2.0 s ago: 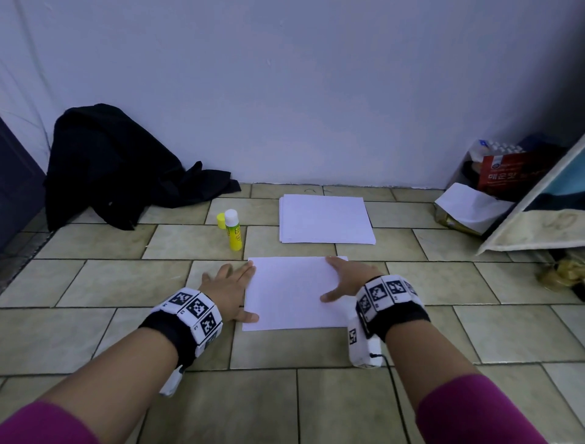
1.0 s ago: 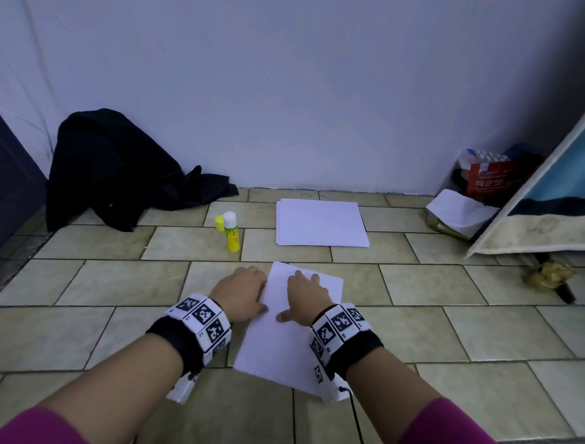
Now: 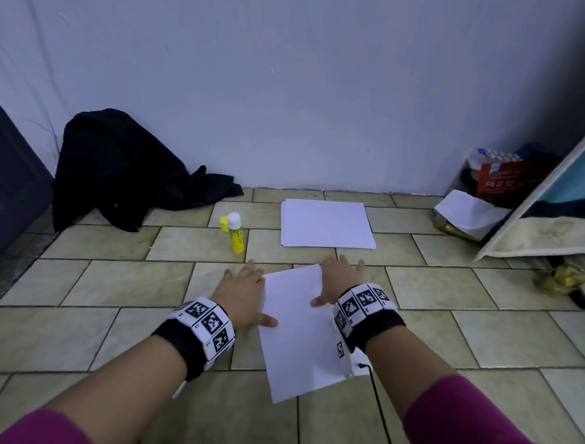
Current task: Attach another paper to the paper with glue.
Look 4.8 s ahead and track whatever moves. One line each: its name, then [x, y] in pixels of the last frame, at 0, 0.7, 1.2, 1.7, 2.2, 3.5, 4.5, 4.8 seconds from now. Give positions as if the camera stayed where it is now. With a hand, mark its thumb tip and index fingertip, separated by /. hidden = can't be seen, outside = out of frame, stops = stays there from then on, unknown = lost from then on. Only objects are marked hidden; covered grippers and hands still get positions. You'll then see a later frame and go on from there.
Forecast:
white paper sheet: [305, 328] [305, 296] [298, 298] [298, 322] [304, 323] [307, 296] [306, 307] [300, 315]
left hand: [276, 319]/[263, 274] [270, 320]/[256, 270] [268, 321]/[256, 273] [279, 307]/[267, 283] [279, 326]/[263, 272] [262, 320]/[259, 263] [277, 301]/[267, 282] [284, 326]/[277, 286]
right hand: [310, 301]/[325, 265] [274, 308]/[259, 276] [304, 280]/[313, 251] [306, 297]/[297, 275] [295, 297]/[284, 266] [260, 326]/[269, 262] [339, 300]/[343, 291] [307, 297]/[311, 278]

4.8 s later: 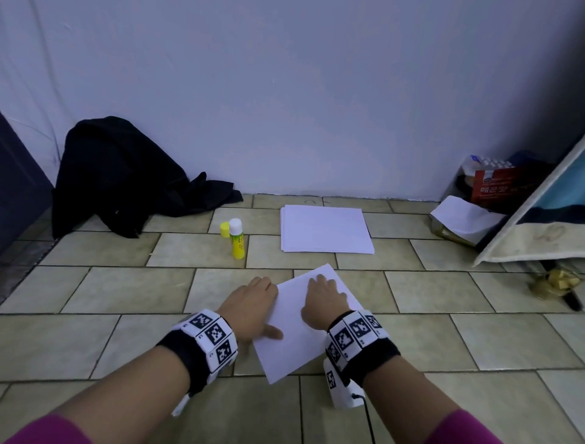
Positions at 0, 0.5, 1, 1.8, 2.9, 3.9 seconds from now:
white paper sheet: [302, 320] [303, 322] [305, 326] [316, 330] [319, 323] [311, 309]
left hand: [286, 331]/[278, 291] [283, 335]/[281, 285] [289, 312]/[271, 306] [281, 321]/[272, 280] [262, 306]/[256, 308] [269, 337]/[262, 284]
right hand: [308, 302]/[312, 283] [304, 292]/[317, 264] [309, 305]/[309, 287] [328, 293]/[311, 271] [322, 295]/[323, 280] [344, 289]/[341, 264]

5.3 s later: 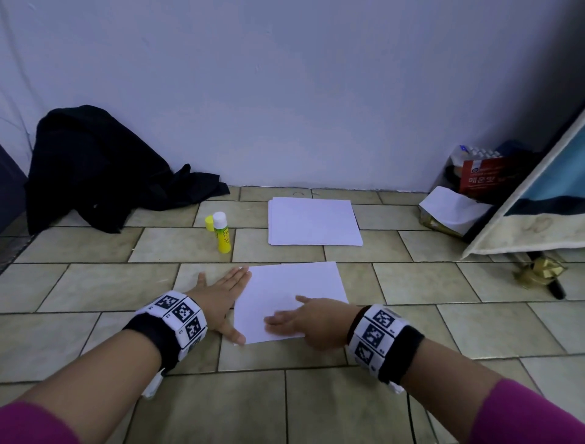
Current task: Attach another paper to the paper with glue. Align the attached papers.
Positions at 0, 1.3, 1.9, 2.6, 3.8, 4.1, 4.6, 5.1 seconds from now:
white paper sheet: [292, 299] [293, 300] [332, 234] [316, 221] hidden hidden hidden hidden
right hand: [309, 325]/[266, 322] [321, 282]/[337, 247] [370, 245]/[365, 236] [343, 225]/[340, 220] [336, 231]/[363, 200] [336, 230]/[360, 206] [337, 229]/[361, 200] [337, 229]/[359, 201]

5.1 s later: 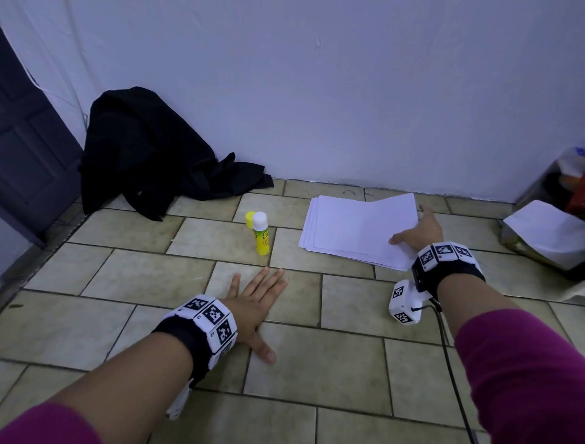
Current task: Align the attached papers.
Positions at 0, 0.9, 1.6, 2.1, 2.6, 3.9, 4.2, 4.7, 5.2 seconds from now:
stack of white papers: [360, 230] [360, 236] [365, 297] [333, 353] [319, 324] [320, 331] [320, 322] [321, 319] [326, 326]
left hand: [272, 364]/[286, 279] [273, 364]/[285, 279] [284, 349]/[284, 278] [285, 354]/[303, 321] [271, 295]/[285, 281] [265, 314]/[279, 325] [268, 314]/[277, 314] [263, 316]/[275, 332] [266, 318]/[278, 331]
right hand: [392, 240]/[423, 208] [394, 243]/[386, 232] [402, 302]/[395, 277] [376, 334]/[368, 306] [367, 318]/[367, 304] [364, 324]/[360, 333] [364, 319]/[357, 315] [364, 322]/[357, 330] [369, 325]/[363, 335]

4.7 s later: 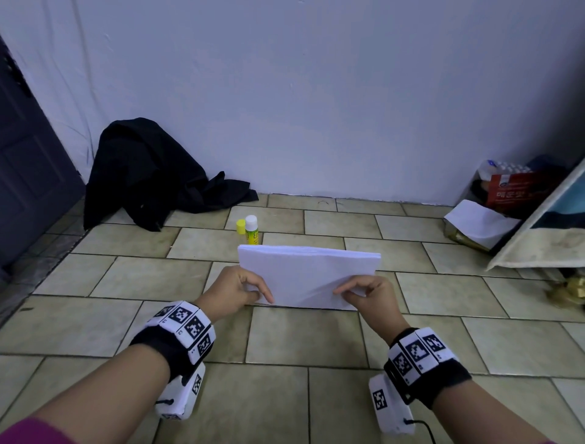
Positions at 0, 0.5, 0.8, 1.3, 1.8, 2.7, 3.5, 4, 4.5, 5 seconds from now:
stack of white papers: [307, 277] [310, 282] [310, 283] [310, 277] [310, 278] [305, 276] [305, 279] [306, 278] [305, 287] [302, 301]
left hand: [258, 298]/[271, 302] [261, 299]/[273, 302] [260, 304]/[273, 309] [259, 288]/[272, 293] [260, 295]/[280, 292] [255, 306]/[264, 298] [250, 298]/[268, 303] [255, 300]/[269, 306] [257, 304]/[272, 279] [256, 318]/[271, 290]
right hand: [341, 296]/[335, 295] [345, 297]/[339, 298] [345, 300]/[341, 303] [344, 289]/[341, 290] [344, 290]/[336, 276] [342, 295]/[333, 286] [341, 295]/[334, 295] [340, 296]/[333, 293] [344, 301]/[331, 283] [342, 310]/[334, 297]

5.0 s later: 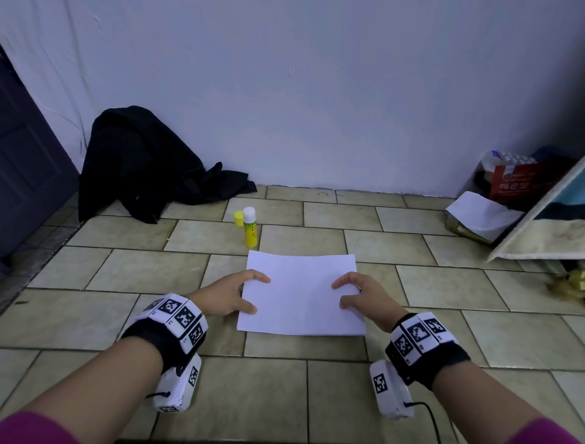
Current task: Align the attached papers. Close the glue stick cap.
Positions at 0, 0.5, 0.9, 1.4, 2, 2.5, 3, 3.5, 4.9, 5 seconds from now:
yellow glue stick: [250, 228] [250, 228] [250, 228] [250, 228] [250, 228] [250, 228] [250, 228] [250, 228] [256, 211] [262, 210]
left hand: [254, 311]/[270, 284] [255, 311]/[266, 280] [256, 311]/[263, 277] [271, 291]/[263, 272] [287, 311]/[281, 269] [288, 316]/[284, 272] [287, 318]/[284, 273] [289, 316]/[283, 273] [255, 205]/[251, 204] [258, 205]/[251, 192]
right hand: [342, 303]/[334, 290] [340, 303]/[330, 290] [339, 305]/[329, 291] [337, 299]/[329, 286] [316, 307]/[329, 276] [286, 308]/[293, 273] [303, 316]/[325, 273] [284, 318]/[304, 274] stops

